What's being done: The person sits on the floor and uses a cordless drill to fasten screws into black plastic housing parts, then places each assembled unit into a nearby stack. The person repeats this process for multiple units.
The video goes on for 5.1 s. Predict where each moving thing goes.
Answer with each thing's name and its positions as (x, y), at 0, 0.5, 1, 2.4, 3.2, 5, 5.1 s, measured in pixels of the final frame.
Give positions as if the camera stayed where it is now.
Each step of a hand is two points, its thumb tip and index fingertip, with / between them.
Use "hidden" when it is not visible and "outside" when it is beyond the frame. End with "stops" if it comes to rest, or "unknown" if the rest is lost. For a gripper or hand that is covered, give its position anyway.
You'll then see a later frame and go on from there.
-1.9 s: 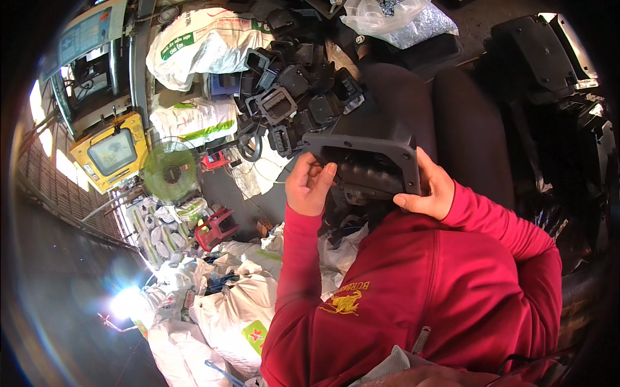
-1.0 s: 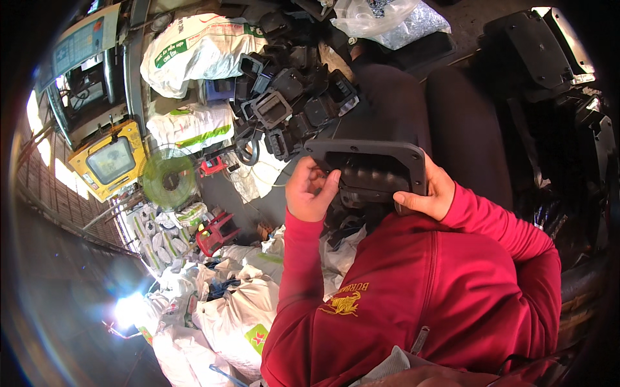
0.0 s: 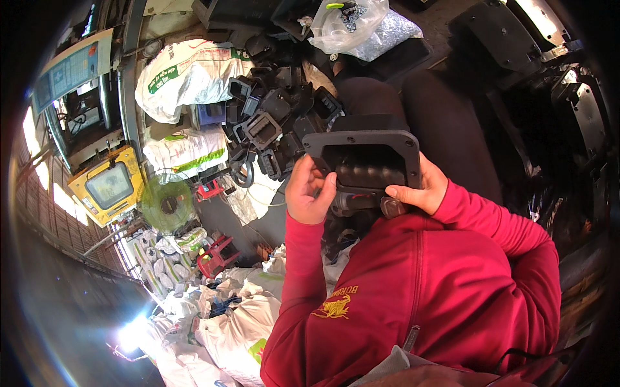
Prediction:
black plastic handle housing: (364, 158) (490, 80) hidden hidden hidden (546, 134) (565, 140)
left hand: (334, 178)/(316, 148) (362, 141)/(350, 115) (393, 147)/(381, 118) (386, 145)/(382, 124) (387, 144)/(382, 124) (420, 169)/(431, 153) (422, 168)/(433, 152)
right hand: (389, 190)/(388, 154) (505, 134)/(483, 125) unknown

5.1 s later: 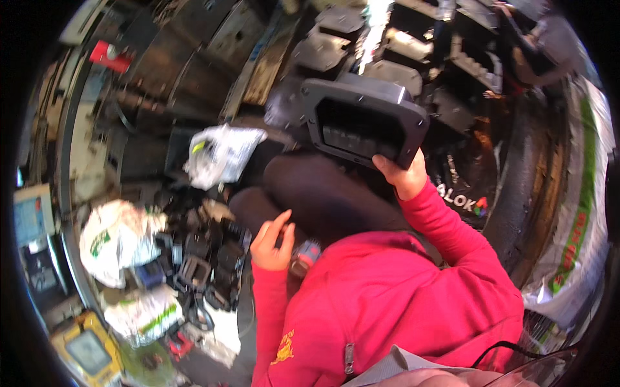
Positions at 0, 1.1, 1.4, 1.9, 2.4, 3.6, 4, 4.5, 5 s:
black plastic handle housing: (363, 121) (228, 290) (226, 288) (238, 215) (495, 28) (515, 6) outside (519, 3) (374, 61)
left hand: (291, 227)/(288, 212) (183, 313)/(192, 283) (181, 309)/(190, 274) (195, 235)/(213, 221) (231, 214)/(222, 178) (256, 223)/(236, 201) (262, 221)/(243, 199) (269, 222)/(250, 199) (278, 232)/(269, 205)
right hand: (371, 163)/(381, 136) (276, 327)/(255, 317) (274, 326)/(252, 307) (265, 244)/(254, 237) (519, 67)/(484, 38) (533, 41)/(504, 24) (524, 32)/(501, 22) (535, 35)/(504, 15) (429, 69)/(388, 80)

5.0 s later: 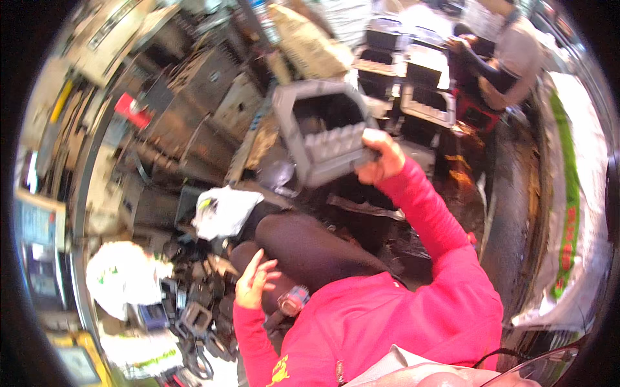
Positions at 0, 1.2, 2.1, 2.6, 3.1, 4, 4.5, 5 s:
black plastic handle housing: (325, 131) (294, 226) (287, 236) (313, 277) (314, 277) (312, 278) (313, 277) (299, 276)
gray and red cordless drill: (293, 302) (293, 302) (284, 313) (262, 335) (279, 325) (276, 316) (275, 314) (260, 326)
left hand: (263, 273)/(258, 253) (215, 214)/(210, 211) (293, 327)/(279, 306) (278, 348)/(250, 323) (289, 342)/(280, 320) (266, 323)/(269, 298) (266, 330)/(269, 295) (269, 343)/(259, 304)
right hand: (367, 127)/(339, 144) (320, 230)/(315, 228) (295, 259)/(282, 227) (316, 275)/(311, 256) (317, 277)/(313, 256) (317, 282)/(315, 254) (317, 281)/(318, 253) (310, 282)/(290, 268)

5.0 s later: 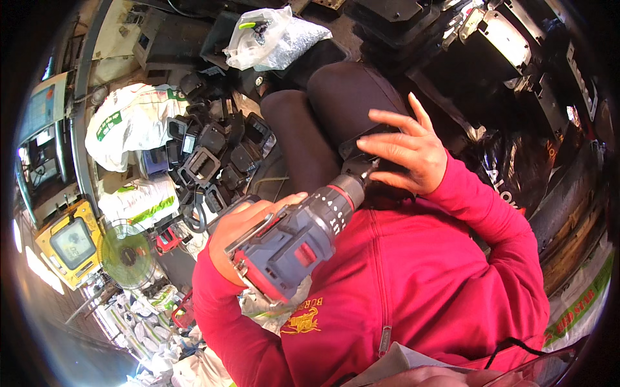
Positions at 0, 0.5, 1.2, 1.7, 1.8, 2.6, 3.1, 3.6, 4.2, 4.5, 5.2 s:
black plastic handle housing: (378, 166) (378, 166) (377, 163) (377, 163) (378, 164) (376, 165) (377, 165) (376, 164) (376, 164) (365, 165) (365, 161)
gray and red cordless drill: (295, 240) (285, 223) (321, 204) (320, 204) (317, 203) (328, 217) (328, 218) (300, 238) (316, 247) (328, 238) (329, 231)
left hand: (297, 258)/(302, 194) (295, 253)/(294, 208) (314, 233)/(323, 172) (313, 233)/(322, 170) (312, 233)/(320, 170) (311, 212)/(323, 175) (309, 227)/(321, 174) (294, 246)/(304, 195) (314, 268)/(323, 219) (321, 265)/(329, 215) (324, 258)/(326, 207)
right hand: (382, 175)/(367, 146) (427, 139)/(417, 127) (385, 126)/(392, 141) (386, 127)/(394, 141) (387, 127)/(394, 141) (382, 130)/(391, 141) (378, 129)/(386, 139) (404, 121)/(394, 111) (433, 135)/(421, 134) (392, 152)/(393, 161) (388, 150)/(389, 159)

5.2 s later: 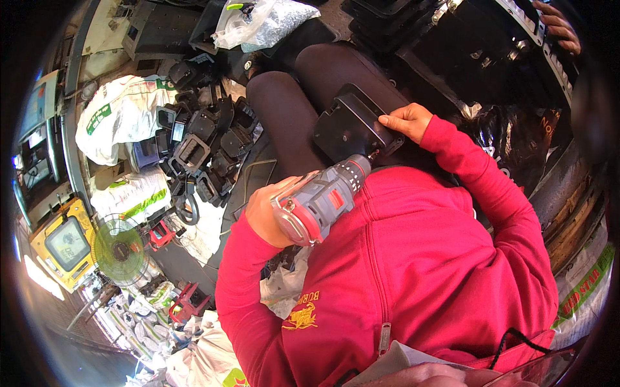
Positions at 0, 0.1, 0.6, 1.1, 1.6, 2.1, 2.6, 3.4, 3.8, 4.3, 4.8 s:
gray and red cordless drill: (320, 200) (320, 200) (326, 201) (339, 205) (327, 210) (314, 240) (318, 202) (327, 201) (339, 204) (334, 209) (317, 243)
left hand: (317, 232)/(317, 175) (317, 232)/(317, 174) (308, 220)/(321, 172) (310, 212)/(337, 166) (302, 226)/(326, 174) (307, 254)/(323, 199) (315, 225)/(321, 175) (318, 217)/(330, 167) (319, 207)/(341, 163) (312, 220)/(334, 170) (311, 261)/(328, 204)
right hand: (380, 120)/(381, 131) (379, 120)/(381, 131) (379, 119)/(381, 132) (379, 121)/(383, 133) (394, 111)/(396, 121) (407, 164)/(399, 165) (388, 128)/(391, 141) (387, 126)/(387, 137) (385, 127)/(386, 141) (383, 127)/(388, 142) (405, 169)/(394, 173)

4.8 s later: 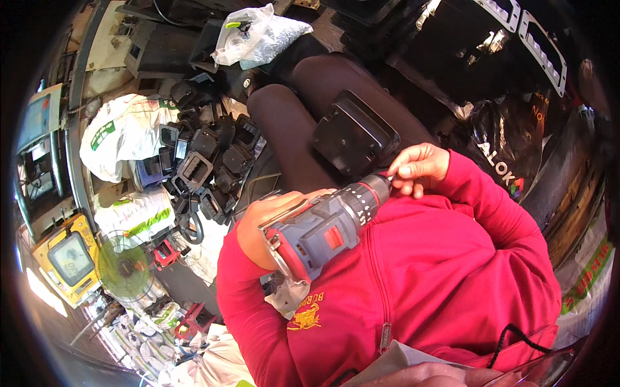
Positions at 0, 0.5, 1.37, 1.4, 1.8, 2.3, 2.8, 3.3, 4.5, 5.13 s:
black plastic handle housing: (355, 134) (355, 134) (376, 105) (376, 102) (375, 127) (376, 138) (347, 137) (324, 148) (317, 142) (313, 136)
gray and red cordless drill: (320, 229) (297, 227) (291, 185) (298, 183) (327, 178) stops
left hand: (316, 257)/(329, 198) (303, 253)/(292, 210) (299, 200)/(287, 179) (305, 200)/(292, 174) (309, 175)/(308, 149) (341, 145)/(334, 120) (310, 132)/(302, 109) (295, 133)/(291, 113) (298, 134)/(305, 141) (327, 147)/(318, 153)
right hand: (401, 165)/(391, 170) (406, 150)/(400, 156) (404, 115)/(403, 103) (408, 121)/(405, 107) (393, 169)/(385, 150) (410, 139)/(422, 139) (387, 137)/(388, 147) (369, 156)/(369, 166) (345, 130)/(362, 139) (336, 129)/(358, 135)

